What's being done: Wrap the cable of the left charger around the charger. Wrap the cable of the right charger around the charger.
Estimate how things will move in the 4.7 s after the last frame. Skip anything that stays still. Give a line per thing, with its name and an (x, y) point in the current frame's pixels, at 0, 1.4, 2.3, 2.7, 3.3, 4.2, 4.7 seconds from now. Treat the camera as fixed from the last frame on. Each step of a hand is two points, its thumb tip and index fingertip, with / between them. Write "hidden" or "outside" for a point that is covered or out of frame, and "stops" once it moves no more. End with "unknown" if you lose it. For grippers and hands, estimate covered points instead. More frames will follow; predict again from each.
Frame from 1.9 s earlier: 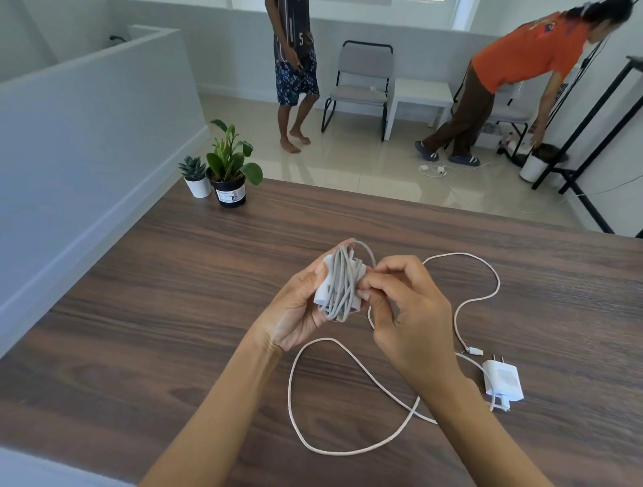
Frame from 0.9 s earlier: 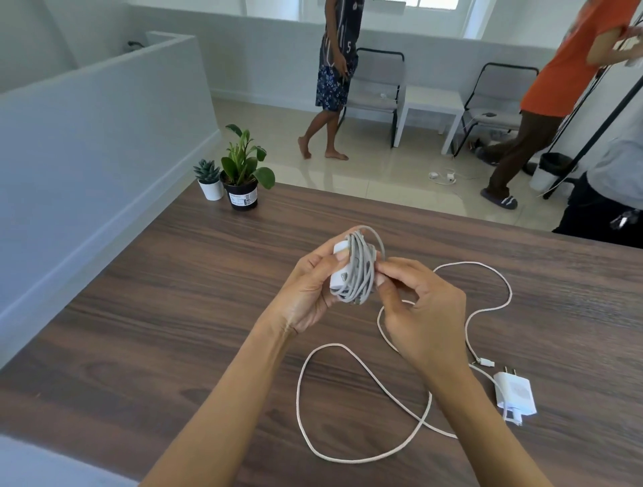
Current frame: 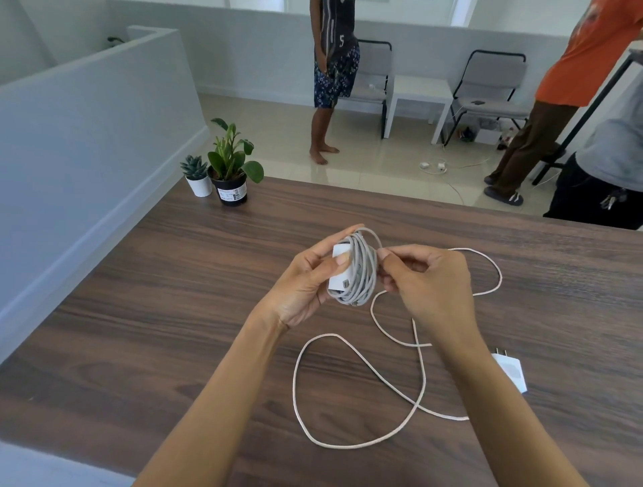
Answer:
white charger with grey cable: (352, 268) (360, 270) (351, 264) (355, 267) (335, 277) (331, 276) (331, 284)
left hand: (352, 255)/(365, 229) (364, 259)/(368, 235) (356, 255)/(356, 225) (359, 258)/(359, 230) (352, 274)/(340, 243) (339, 274)/(314, 261) (349, 279)/(316, 253)
right hand: (382, 250)/(376, 256) (358, 294)/(361, 261) (340, 294)/(358, 303) (356, 291)/(355, 318) (356, 307)/(372, 283) (368, 318)/(384, 290) (370, 318)/(383, 290)

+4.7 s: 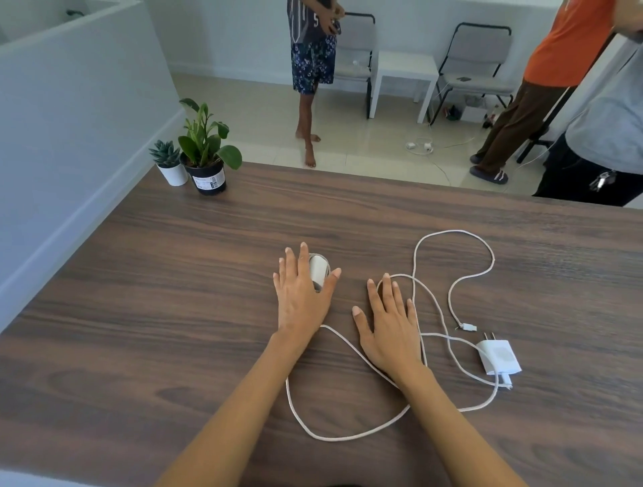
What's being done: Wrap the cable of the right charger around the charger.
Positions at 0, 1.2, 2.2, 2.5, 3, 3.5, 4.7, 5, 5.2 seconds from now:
white charger with white cable: (499, 357) (497, 354) (525, 312) (505, 310) (482, 303) (488, 321) (455, 263) (449, 268) (452, 274)
left hand: (336, 269)/(301, 242) (472, 384)/(447, 338) (482, 318)/(473, 288) (472, 309)/(464, 280) (453, 300)/(444, 283) (447, 312)/(452, 299) (428, 262)/(425, 244) (420, 266)/(412, 252) (419, 270)/(411, 255)
right hand: (359, 308)/(372, 278) (483, 363)/(469, 323) (505, 291)/(486, 306) (486, 322)/(470, 301) (459, 307)/(457, 283) (447, 294)/(426, 257) (445, 305)/(437, 300) (451, 316)/(447, 321) (462, 307)/(460, 317)

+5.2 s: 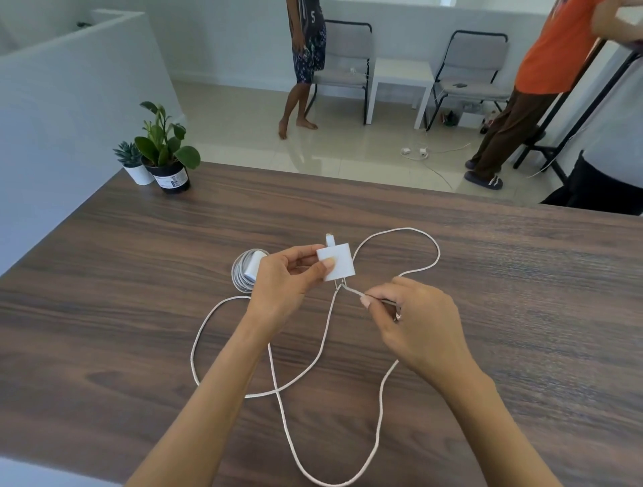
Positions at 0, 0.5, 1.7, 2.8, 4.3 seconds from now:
white charger with white cable: (337, 262) (360, 287) (354, 274) (338, 238) (336, 226)
left hand: (331, 262)/(328, 248) (353, 286)/(355, 264) (351, 274)/(346, 251) (333, 239)/(331, 222) (329, 229)/(327, 215)
right hand: (366, 297)/(364, 307) (364, 247)/(363, 252) (372, 272)/(369, 276) (351, 282)/(349, 290) (353, 272)/(351, 294)

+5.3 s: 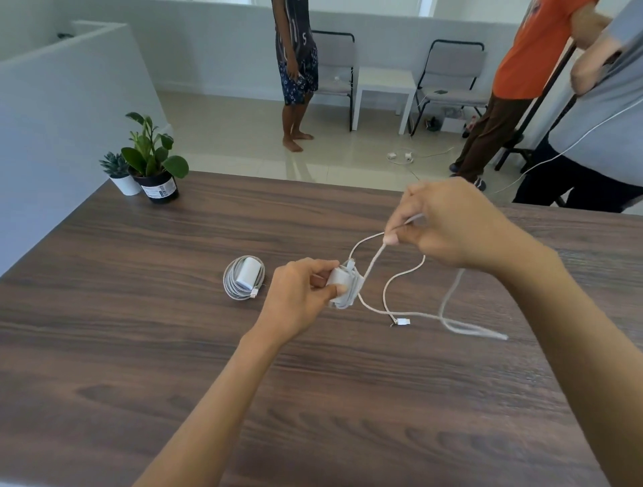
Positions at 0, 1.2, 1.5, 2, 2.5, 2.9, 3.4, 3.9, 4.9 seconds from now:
white charger with white cable: (345, 285) (323, 243) (336, 267) (362, 298) (364, 298) (347, 278) (320, 254) (348, 288) (318, 233)
left hand: (344, 286)/(340, 260) (316, 244)/(312, 234) (334, 266)/(327, 250) (358, 297)/(356, 273) (356, 302)/(358, 270) (340, 282)/(343, 254) (314, 254)/(310, 244) (341, 287)/(342, 267) (307, 239)/(311, 228)
right hand: (380, 234)/(380, 239) (347, 302)/(349, 306) (347, 286)/(354, 292) (354, 254)/(360, 253) (363, 251)/(367, 256) (359, 264)/(361, 272) (340, 305)/(337, 309) (359, 260)/(365, 260) (336, 282)/(336, 286)

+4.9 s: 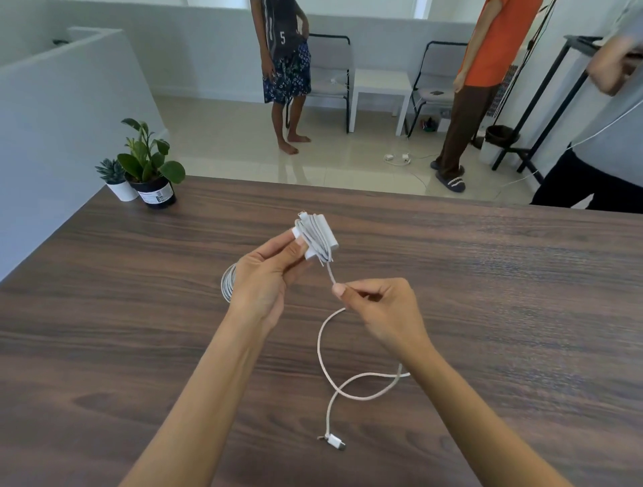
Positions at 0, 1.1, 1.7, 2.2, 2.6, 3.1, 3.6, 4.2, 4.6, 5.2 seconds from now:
white charger with white cable: (315, 237) (345, 296) (314, 227) (322, 250) (340, 289) (357, 306) (358, 293) (359, 293) (328, 245) (343, 277)
left hand: (304, 243)/(308, 232) (337, 298)/(339, 271) (304, 233)/(301, 222) (316, 251)/(309, 234) (335, 291)/(333, 269) (350, 307)/(354, 279) (347, 297)/(356, 268) (351, 296)/(355, 267) (321, 246)/(318, 234) (337, 277)/(336, 255)
right hand: (334, 286)/(334, 290) (351, 254)/(351, 252) (341, 280)/(341, 275) (337, 287)/(340, 292) (355, 268)/(364, 272) (361, 249)/(362, 255) (363, 246)/(360, 254) (359, 248)/(356, 261) (341, 302)/(341, 303) (352, 278)/(361, 282)

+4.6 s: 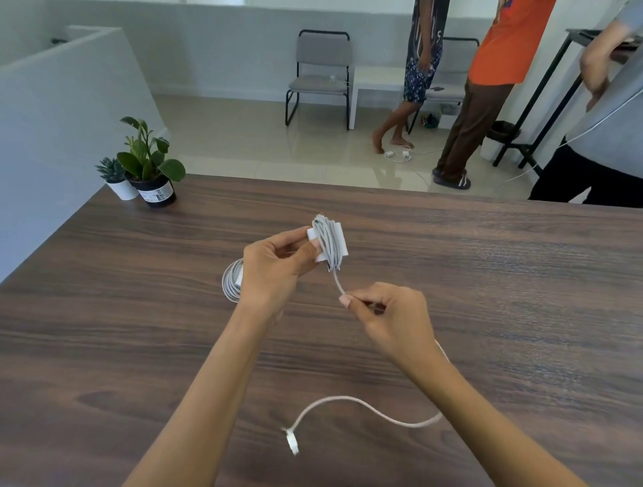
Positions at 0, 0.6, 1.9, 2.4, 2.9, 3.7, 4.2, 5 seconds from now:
white charger with white cable: (329, 242) (344, 273) (334, 247) (330, 248) (331, 257) (358, 306) (355, 292) (319, 253)
left hand: (321, 243)/(318, 231) (337, 274)/(336, 251) (328, 251)/(326, 234) (323, 250)/(318, 239) (324, 259)/(321, 245) (349, 307)/(358, 278) (348, 294)/(353, 265) (307, 261)/(313, 247)
right hand: (342, 298)/(341, 300) (353, 274)/(361, 278) (343, 283)/(340, 289) (342, 293)/(341, 298) (346, 291)/(347, 299) (355, 261)/(355, 263) (366, 263)/(358, 268) (347, 287)/(340, 289)

